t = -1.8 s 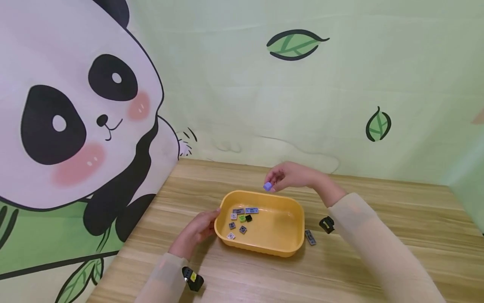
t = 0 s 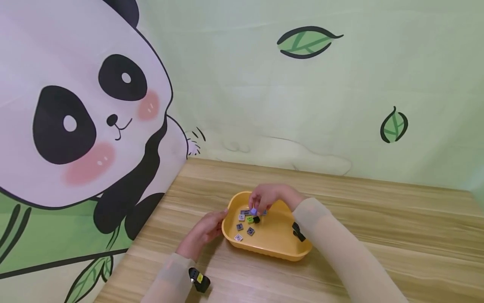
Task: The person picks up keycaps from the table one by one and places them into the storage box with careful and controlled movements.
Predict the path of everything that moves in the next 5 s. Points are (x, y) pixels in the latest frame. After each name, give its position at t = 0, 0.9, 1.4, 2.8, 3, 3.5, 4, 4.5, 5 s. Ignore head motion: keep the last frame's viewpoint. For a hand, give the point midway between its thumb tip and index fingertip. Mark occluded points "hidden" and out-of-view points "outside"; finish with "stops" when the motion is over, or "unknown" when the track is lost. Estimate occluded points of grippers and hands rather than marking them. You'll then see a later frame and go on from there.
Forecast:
small purple keycap: (253, 212) (263, 220) stops
right hand: (252, 208) (261, 215) (262, 215) (263, 180) (267, 176) (285, 173) (305, 181) (323, 207) (320, 228)

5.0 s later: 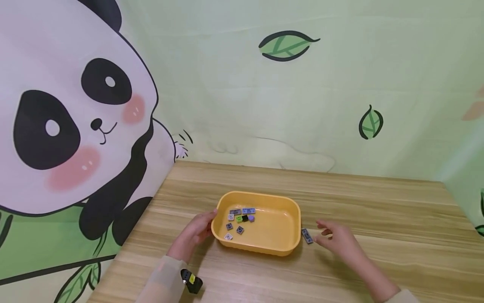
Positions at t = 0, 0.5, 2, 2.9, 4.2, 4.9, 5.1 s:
long gray keycap: (307, 236) (307, 235) (313, 228) (306, 199) (253, 189) (243, 204) (244, 208)
right hand: (306, 223) (303, 230) (307, 226) (301, 199) (252, 189) (244, 201) (245, 203)

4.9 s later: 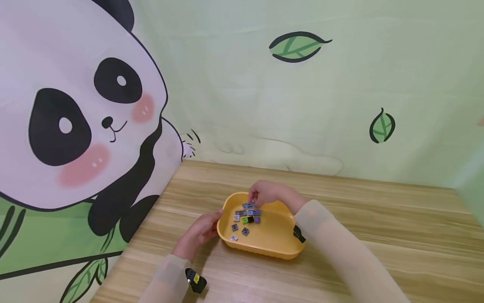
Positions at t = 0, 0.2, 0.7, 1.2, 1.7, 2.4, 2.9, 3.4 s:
long gray keycap: (249, 205) (250, 209) (254, 219) (259, 222) stops
right hand: (250, 202) (251, 205) (256, 214) (260, 214) (261, 215) (263, 211) (260, 210) (276, 185)

